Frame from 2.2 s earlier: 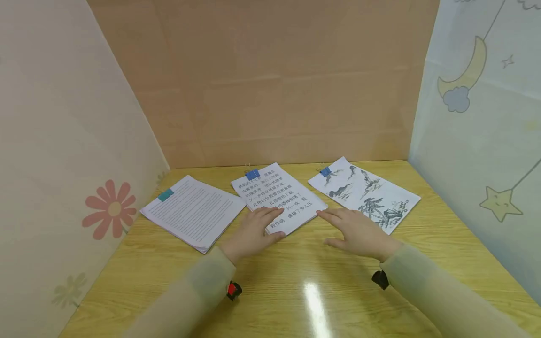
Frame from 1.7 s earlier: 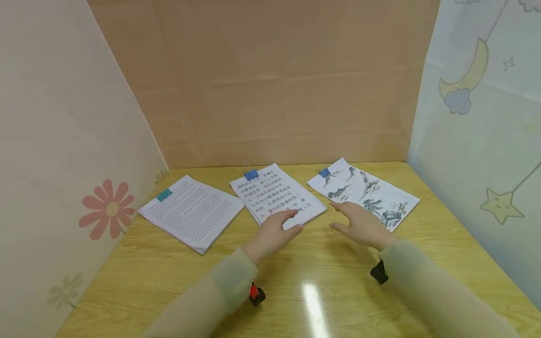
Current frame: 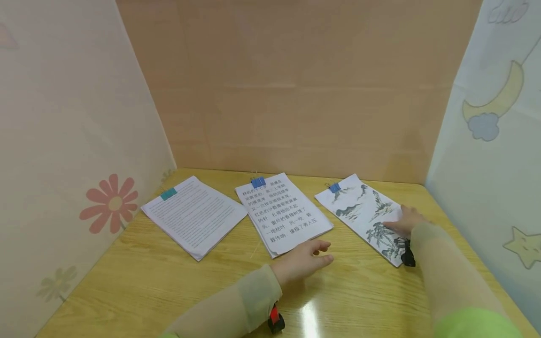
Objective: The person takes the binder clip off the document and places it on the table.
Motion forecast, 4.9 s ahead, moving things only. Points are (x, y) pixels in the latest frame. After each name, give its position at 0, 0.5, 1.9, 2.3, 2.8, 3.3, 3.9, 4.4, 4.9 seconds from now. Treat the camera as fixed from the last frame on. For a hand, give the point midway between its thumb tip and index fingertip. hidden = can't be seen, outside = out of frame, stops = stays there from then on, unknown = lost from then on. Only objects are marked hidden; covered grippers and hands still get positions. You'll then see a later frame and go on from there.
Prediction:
landscape painting document: (369, 216) (369, 217) (377, 254) (381, 279) (377, 288) (375, 285) (345, 276) (305, 256) (289, 257)
blue binder clip: (335, 188) (337, 187) (363, 210) (372, 225) (371, 234) (374, 229) (346, 210) (300, 191) (285, 191)
left hand: (338, 254) (339, 258) (349, 229) (355, 231) (354, 231) (360, 235) (324, 221) (277, 207) (262, 207)
right hand: (401, 216) (402, 223) (400, 283) (396, 305) (393, 320) (391, 320) (363, 275) (328, 230) (303, 189)

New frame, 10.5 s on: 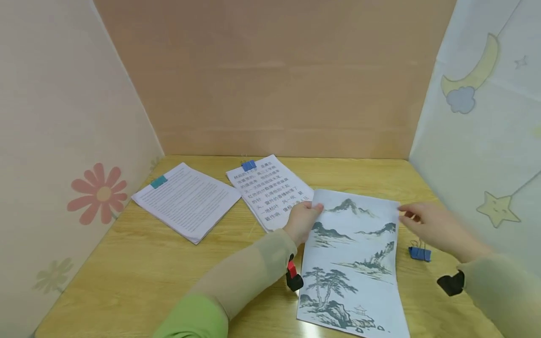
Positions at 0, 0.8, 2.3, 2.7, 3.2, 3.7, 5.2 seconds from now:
landscape painting document: (353, 258) (361, 263) (368, 252) (371, 233) (374, 216) (374, 200) (376, 186)
left hand: (329, 209) (339, 214) (349, 254) (348, 263) (348, 262) (351, 246) (256, 180)
right hand: (394, 226) (332, 335) (344, 304) (354, 279) (360, 252) (366, 233) (374, 218)

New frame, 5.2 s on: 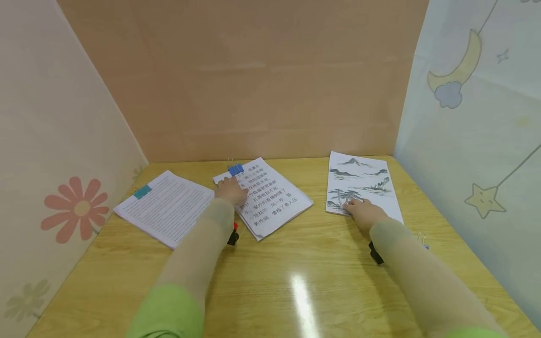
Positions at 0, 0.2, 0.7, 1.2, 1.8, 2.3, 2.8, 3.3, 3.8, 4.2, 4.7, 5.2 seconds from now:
large-print Chinese text document: (263, 196) (262, 197) (262, 198) (276, 207) (281, 230) (283, 252) stops
blue binder clip: (236, 170) (235, 169) (237, 169) (253, 173) (269, 188) (272, 202) (272, 204) (271, 204) (272, 204) (272, 203) (271, 202) (271, 198)
left hand: (244, 184) (235, 189) (238, 199) (249, 201) (257, 217) (258, 235) stops

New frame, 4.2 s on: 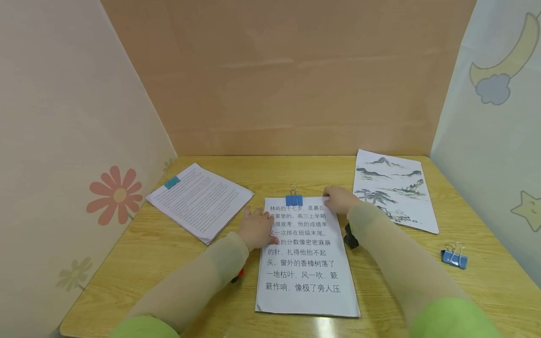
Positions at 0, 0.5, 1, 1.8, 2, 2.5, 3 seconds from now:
blue binder clip: (294, 200) (293, 199) (292, 195) (287, 192) (285, 191) (282, 186) (282, 183)
right hand: (329, 201) (328, 197) (328, 193) (327, 189) (326, 187) (326, 183) (328, 181)

